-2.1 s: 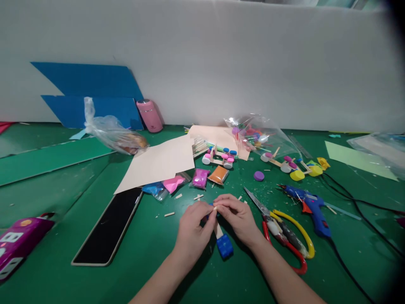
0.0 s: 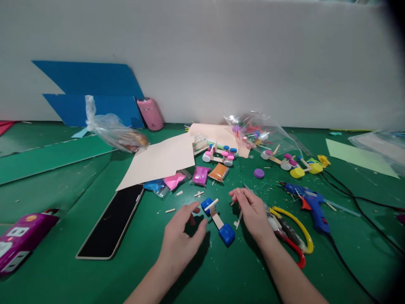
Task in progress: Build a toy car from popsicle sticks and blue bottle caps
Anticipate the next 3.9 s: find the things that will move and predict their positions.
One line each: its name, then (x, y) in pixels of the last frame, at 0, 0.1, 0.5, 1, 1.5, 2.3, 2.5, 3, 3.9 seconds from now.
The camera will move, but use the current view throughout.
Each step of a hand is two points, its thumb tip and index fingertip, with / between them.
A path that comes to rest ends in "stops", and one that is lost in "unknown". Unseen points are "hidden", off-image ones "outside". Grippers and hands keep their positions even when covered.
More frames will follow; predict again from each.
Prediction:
left hand: (203, 219)/(202, 205) (201, 220)/(201, 207) (193, 213)/(194, 206) (175, 205)/(171, 215) (177, 188)/(179, 187) (196, 196)/(197, 198) (195, 193)/(195, 199) (193, 192)/(193, 193) (199, 219)/(203, 216)
right hand: (238, 191)/(234, 202) (238, 191)/(234, 201) (236, 196)/(234, 195) (268, 191)/(270, 188) (258, 195)/(260, 188) (255, 195)/(256, 188) (256, 194)/(257, 188) (253, 195)/(251, 188) (242, 204)/(239, 201)

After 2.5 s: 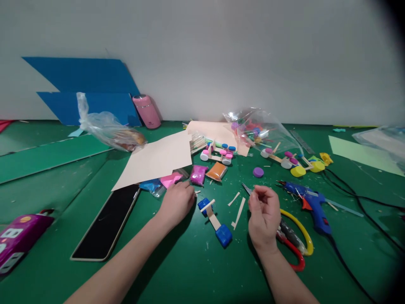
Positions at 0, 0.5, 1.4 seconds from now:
small white stick piece: (197, 192) (190, 189) (188, 191)
left hand: (192, 193)/(192, 199) (189, 192)/(189, 193) (194, 222)/(198, 218)
right hand: (253, 195)/(255, 188) (251, 196)/(248, 188) (239, 205)/(237, 202)

